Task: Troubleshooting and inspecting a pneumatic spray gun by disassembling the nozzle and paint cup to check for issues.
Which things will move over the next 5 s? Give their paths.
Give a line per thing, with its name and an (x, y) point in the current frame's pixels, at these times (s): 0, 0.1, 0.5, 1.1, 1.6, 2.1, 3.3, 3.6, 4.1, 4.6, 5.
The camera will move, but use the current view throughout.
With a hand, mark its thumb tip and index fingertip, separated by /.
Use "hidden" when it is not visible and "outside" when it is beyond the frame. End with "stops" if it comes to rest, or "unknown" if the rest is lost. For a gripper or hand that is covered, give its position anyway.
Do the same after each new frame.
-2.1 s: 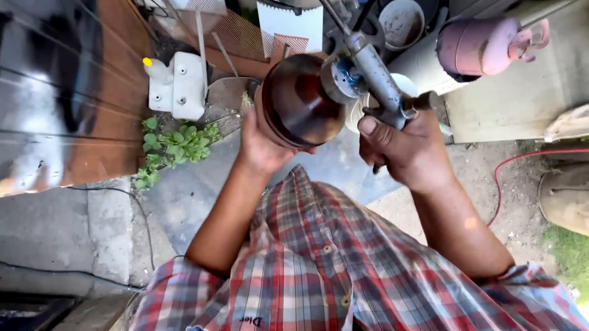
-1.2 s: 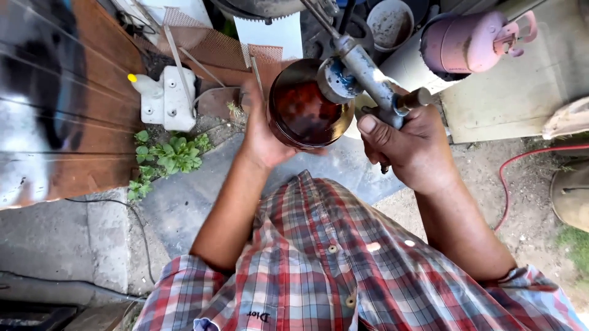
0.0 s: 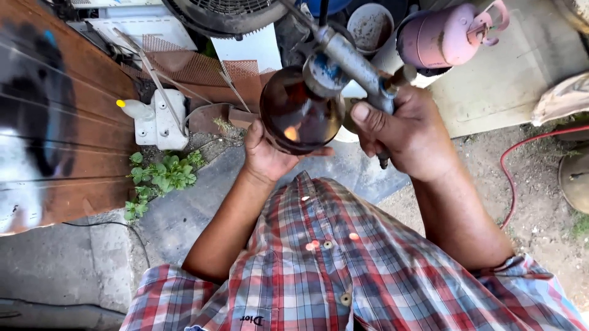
metal spray gun with long nozzle: (350, 59) (351, 65) (348, 64) (325, 72) (322, 63) (324, 64) (333, 56) (343, 55) (356, 49) (374, 42) (377, 45)
reddish-brown paint cup: (300, 110) (302, 116) (300, 114) (285, 119) (285, 114) (283, 115) (291, 117) (294, 123) (297, 116) (302, 109) (302, 110)
left hand: (246, 110)/(302, 94) (254, 101)/(309, 100) (248, 104)/(303, 98) (223, 119)/(293, 99) (235, 125)/(281, 98) (241, 125)/(289, 103) (252, 102)/(313, 105) (245, 106)/(310, 98) (252, 103)/(318, 113) (269, 133)/(275, 84) (244, 108)/(307, 92)
right hand: (353, 110)/(363, 134) (353, 112)/(362, 134) (351, 114)/(360, 136) (331, 117)/(345, 139) (327, 113)/(340, 132) (329, 111)/(351, 137) (348, 104)/(357, 117) (359, 97)/(368, 112) (368, 97)/(374, 110) (380, 85)/(367, 75) (386, 84)/(372, 74)

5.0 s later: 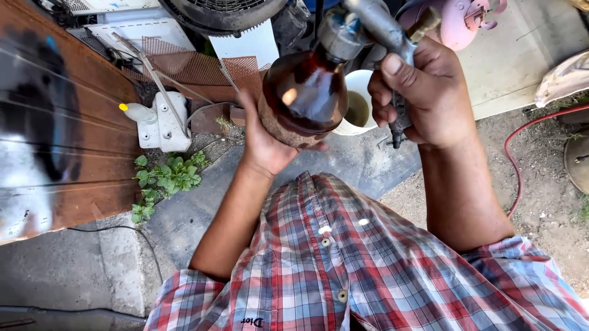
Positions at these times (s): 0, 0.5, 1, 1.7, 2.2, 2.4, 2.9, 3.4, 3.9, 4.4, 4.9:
metal spray gun with long nozzle: (375, 22) (331, 32) (310, 11) outside (258, 2) outside (345, 4) (353, 43) (380, 72) (411, 77) (424, 80)
reddish-brown paint cup: (304, 97) (288, 100) (264, 82) (247, 74) (241, 83) (233, 80) (204, 96) (187, 112) (213, 127) (251, 136) (270, 136)
left hand: (247, 97)/(307, 80) (243, 89)/(308, 92) (200, 77)/(263, 55) (197, 77)/(240, 55) (192, 77)/(249, 60) (185, 74)/(238, 59) (156, 91)/(203, 72) (138, 108)/(192, 86) (181, 120)/(227, 95) (226, 130)/(267, 104) (247, 129)/(285, 108)
right hand: (386, 60)/(372, 53) (346, 78)/(339, 63) (317, 57)/(325, 74) (282, 43)/(297, 58) (260, 44)/(268, 43) (294, 28)/(292, 7) (368, 26)/(338, 22) (374, 68)/(337, 54) (398, 84)/(373, 80) (428, 89)/(398, 93) (437, 94)/(408, 98)

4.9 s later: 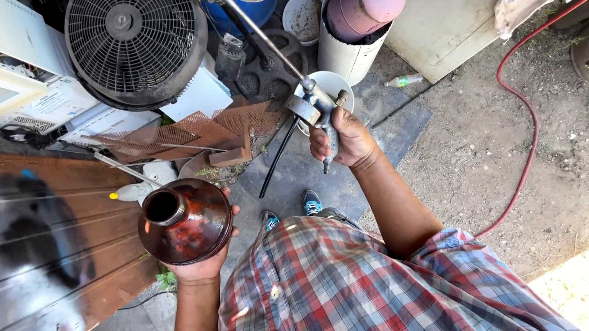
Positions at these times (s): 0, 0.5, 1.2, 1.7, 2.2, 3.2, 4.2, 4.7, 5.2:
metal spray gun with long nozzle: (319, 101) (327, 101) (324, 106) (322, 108) (323, 103) (322, 97) (291, 107) (235, 70) outside
reddish-brown paint cup: (185, 221) (190, 212) (197, 213) (195, 207) (196, 208) (195, 210) (216, 195) (200, 133) (152, 48)
left hand: (152, 230)/(195, 184) (155, 222)/(200, 178) (157, 221)/(206, 178) (155, 216)/(208, 175) (154, 219)/(208, 178) (155, 222)/(207, 182) (172, 204)/(212, 169) (175, 150)/(199, 125) (145, 70)/(159, 61)
right hand: (337, 110)/(313, 123) (335, 122)/(323, 118) (330, 130)/(322, 123) (329, 129)/(320, 119) (331, 123)/(321, 120) (344, 98)/(320, 118) (309, 111)/(299, 136) (252, 69)/(248, 97) outside/(172, 19)

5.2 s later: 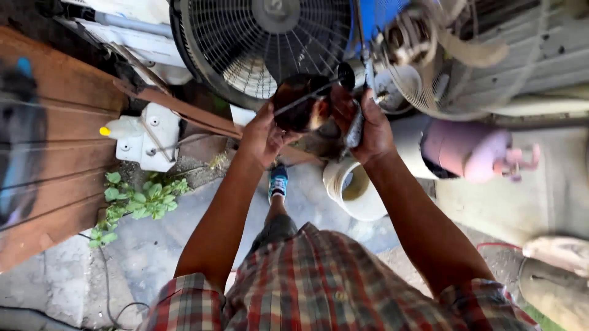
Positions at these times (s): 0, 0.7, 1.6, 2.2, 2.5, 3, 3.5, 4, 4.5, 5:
metal spray gun with long nozzle: (361, 75) outside (371, 81) (398, 283) (403, 310) (380, 304) (390, 312) (403, 319) (415, 310) (412, 300)
reddish-brown paint cup: (302, 103) (271, 14) (297, 10) hidden hidden hidden hidden hidden hidden hidden
left hand: (271, 104)/(284, 93) (239, 17)/(245, 15) (318, 82)/(317, 57) (393, 271)/(396, 261) (387, 284)/(394, 286) (344, 275)/(347, 271) (352, 279)/(358, 280) (371, 302)/(380, 285) (396, 317)/(397, 273) (409, 319)/(420, 308)
right hand: (369, 90)/(346, 97) outside/(303, 0) (385, 91)/(369, 113) (415, 271)/(381, 288) (438, 315)/(407, 330) outside/(419, 311) outside/(436, 318) outside/(441, 317) outside/(431, 315) (417, 330)/(416, 303)

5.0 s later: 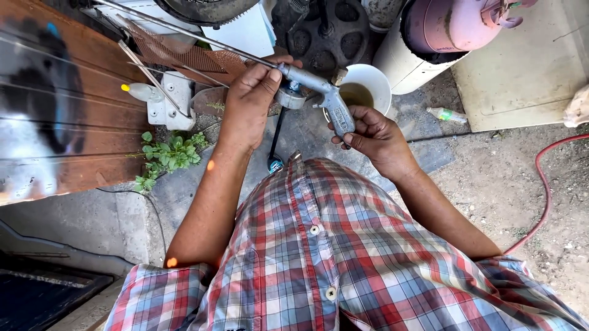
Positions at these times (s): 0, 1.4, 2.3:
metal spray gun with long nozzle: (306, 80) (326, 114) (331, 118)
left hand: (280, 73)/(291, 61) (306, 110)/(318, 99) (313, 111)/(324, 99)
right hand: (344, 138)/(341, 112) (346, 132)/(342, 107) (335, 131)/(336, 111)

